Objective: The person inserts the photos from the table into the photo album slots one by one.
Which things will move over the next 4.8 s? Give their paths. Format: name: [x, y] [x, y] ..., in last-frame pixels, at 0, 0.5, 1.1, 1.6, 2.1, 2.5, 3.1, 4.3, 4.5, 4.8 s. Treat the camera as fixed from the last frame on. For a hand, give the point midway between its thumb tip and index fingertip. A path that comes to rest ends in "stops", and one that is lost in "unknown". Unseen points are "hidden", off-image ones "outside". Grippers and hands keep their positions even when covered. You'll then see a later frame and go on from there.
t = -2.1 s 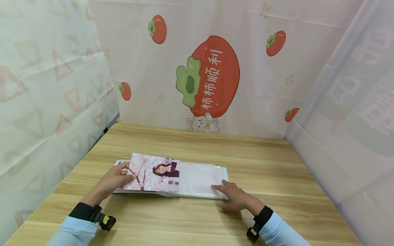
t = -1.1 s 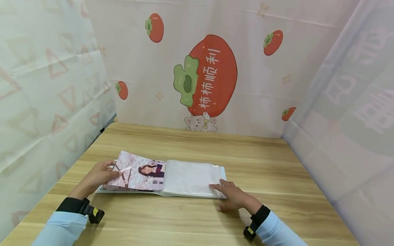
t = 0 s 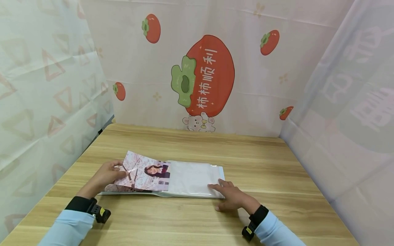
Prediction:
photo of a woman in dark clothes with cherry blossoms: [145, 173] [153, 175] [158, 175] [164, 175] [170, 177] [173, 178] [178, 179] [186, 179] stops
left hand: [122, 170] [132, 173] [137, 172] [142, 169] [148, 170] [149, 172] [153, 175] [162, 176] stops

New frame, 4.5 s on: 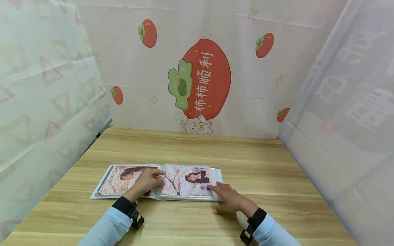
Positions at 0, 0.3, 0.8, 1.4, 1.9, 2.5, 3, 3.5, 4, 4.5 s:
left hand: [161, 179] [160, 179] [146, 175] [108, 173] [105, 180] [104, 182] [104, 179] [93, 174] [94, 172] [111, 170]

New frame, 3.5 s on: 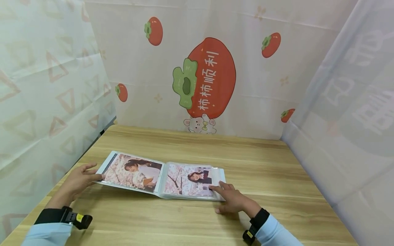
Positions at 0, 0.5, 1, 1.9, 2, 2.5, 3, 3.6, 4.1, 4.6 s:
light blue photo album: [162, 179] [162, 178] [162, 176] [169, 173] [173, 173] [186, 175] [189, 174] [193, 177] [196, 180] [196, 181]
left hand: [97, 170] [99, 168] [115, 167] [139, 170] [145, 171] [161, 174] [167, 180] [174, 192] [177, 201] unknown

